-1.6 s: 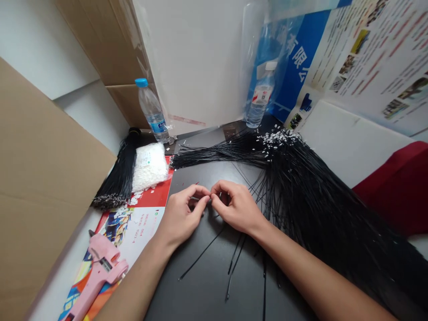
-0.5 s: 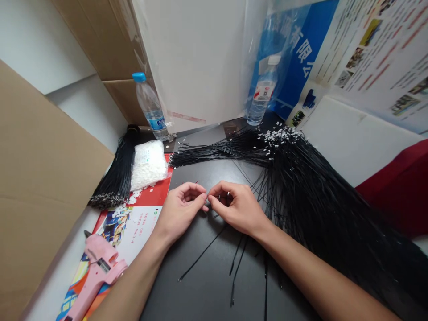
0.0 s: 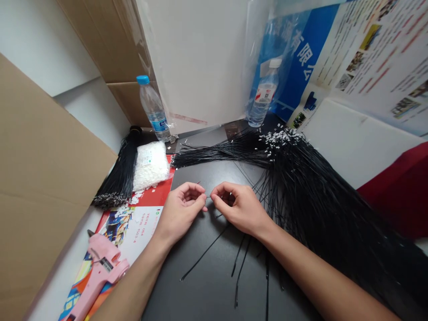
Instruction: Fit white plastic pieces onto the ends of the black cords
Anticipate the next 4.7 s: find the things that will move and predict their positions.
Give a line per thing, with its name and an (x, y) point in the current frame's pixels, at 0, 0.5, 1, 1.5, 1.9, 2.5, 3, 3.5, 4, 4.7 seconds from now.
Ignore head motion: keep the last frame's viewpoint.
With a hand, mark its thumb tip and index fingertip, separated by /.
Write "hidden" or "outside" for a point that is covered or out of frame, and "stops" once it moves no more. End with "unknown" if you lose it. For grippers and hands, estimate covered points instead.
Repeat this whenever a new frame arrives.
black cord: (212, 197) (211, 197) (214, 196) (213, 198) (212, 198) (213, 199) (212, 198) (213, 196) (210, 192) (207, 190)
left hand: (209, 195)/(203, 193) (211, 194)/(204, 193) (213, 193)/(208, 190) (213, 194)/(209, 193) (214, 196)/(210, 193) (215, 197)/(210, 194) (214, 196)/(212, 195) (213, 194)/(211, 197) (209, 188)/(208, 197) (208, 186)/(206, 194)

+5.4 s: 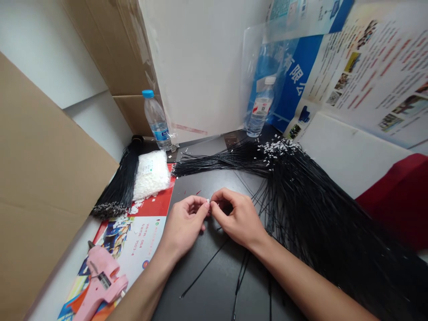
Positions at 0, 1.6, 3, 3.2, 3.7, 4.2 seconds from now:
black cord: (211, 203) (274, 154) hidden hidden hidden hidden
small white plastic piece: (208, 202) (273, 153) hidden hidden hidden hidden
black cord: hidden hidden hidden (189, 167) (216, 118) (201, 116)
small white plastic piece: hidden hidden hidden (133, 228) (147, 220) (205, 194)
left hand: (214, 203)/(210, 206) (207, 208)/(211, 208) (123, 233)/(135, 229) (124, 229)/(135, 235) (147, 223)/(146, 230) (210, 193)/(206, 190)
right hand: (214, 204)/(212, 207) (271, 159)/(274, 155) (192, 167)/(192, 171) (191, 168)/(192, 170) (228, 65)/(212, 69) (234, 93)/(225, 96)

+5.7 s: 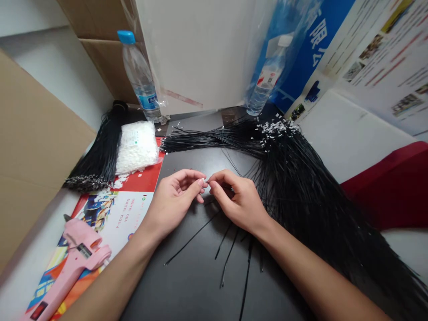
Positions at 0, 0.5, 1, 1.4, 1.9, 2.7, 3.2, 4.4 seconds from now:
left hand: (207, 180)/(205, 180) (207, 181)/(206, 182) (207, 181)/(205, 183) (211, 187)/(209, 188) (213, 189)/(210, 190) (215, 189)/(211, 189) (212, 186)/(209, 186) (212, 186)/(209, 190)
right hand: (211, 185)/(208, 187) (213, 185)/(210, 189) (213, 186)/(206, 187) (212, 190)/(211, 197) (212, 192)/(211, 200) (212, 192)/(212, 200) (210, 191)/(211, 189) (215, 189)/(214, 194)

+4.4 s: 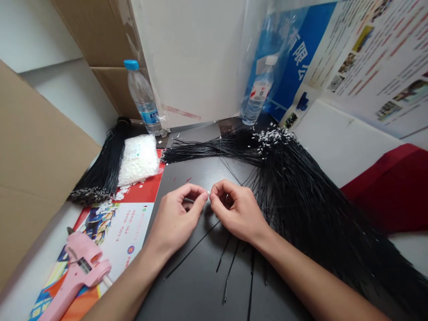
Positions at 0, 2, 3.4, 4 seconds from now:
black cord: (211, 194) (257, 160) hidden hidden
small white plastic piece: hidden hidden (197, 194) (204, 199)
right hand: (213, 197)/(212, 203) (259, 162)/(259, 157) (221, 196)/(215, 195) (209, 187)/(211, 191)

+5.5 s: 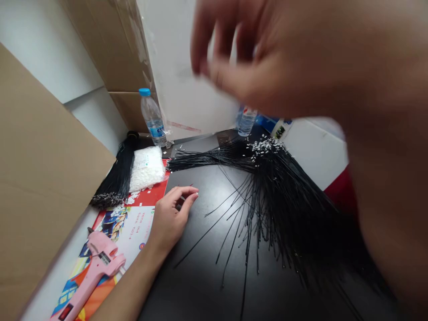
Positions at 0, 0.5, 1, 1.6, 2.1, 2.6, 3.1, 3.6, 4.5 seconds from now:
black cord: hidden (201, 193) (202, 195) (202, 198) (201, 198) (201, 200) (201, 199) (202, 201) (203, 203)

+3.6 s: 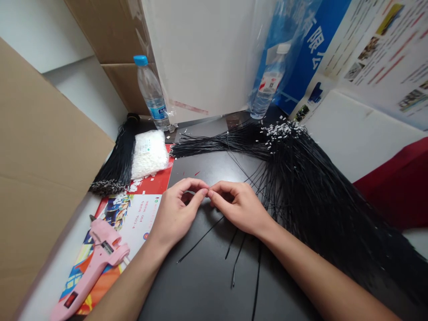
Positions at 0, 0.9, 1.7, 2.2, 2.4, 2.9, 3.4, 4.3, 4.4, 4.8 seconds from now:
black cord: (210, 192) (212, 194) (213, 196) (214, 198) stops
small white plastic piece: (207, 190) (207, 191) (209, 192) (211, 194) stops
left hand: (207, 189)/(209, 191) (212, 188)/(208, 190) (214, 191)/(210, 192) (217, 192)/(211, 193) (216, 193)/(212, 193) (216, 195)/(211, 194) (219, 198)/(214, 195) stops
right hand: (209, 194)/(207, 202) (215, 195)/(212, 204) (214, 199)/(212, 206) (217, 199)/(215, 206) (217, 200)/(216, 207) (217, 202)/(217, 208) stops

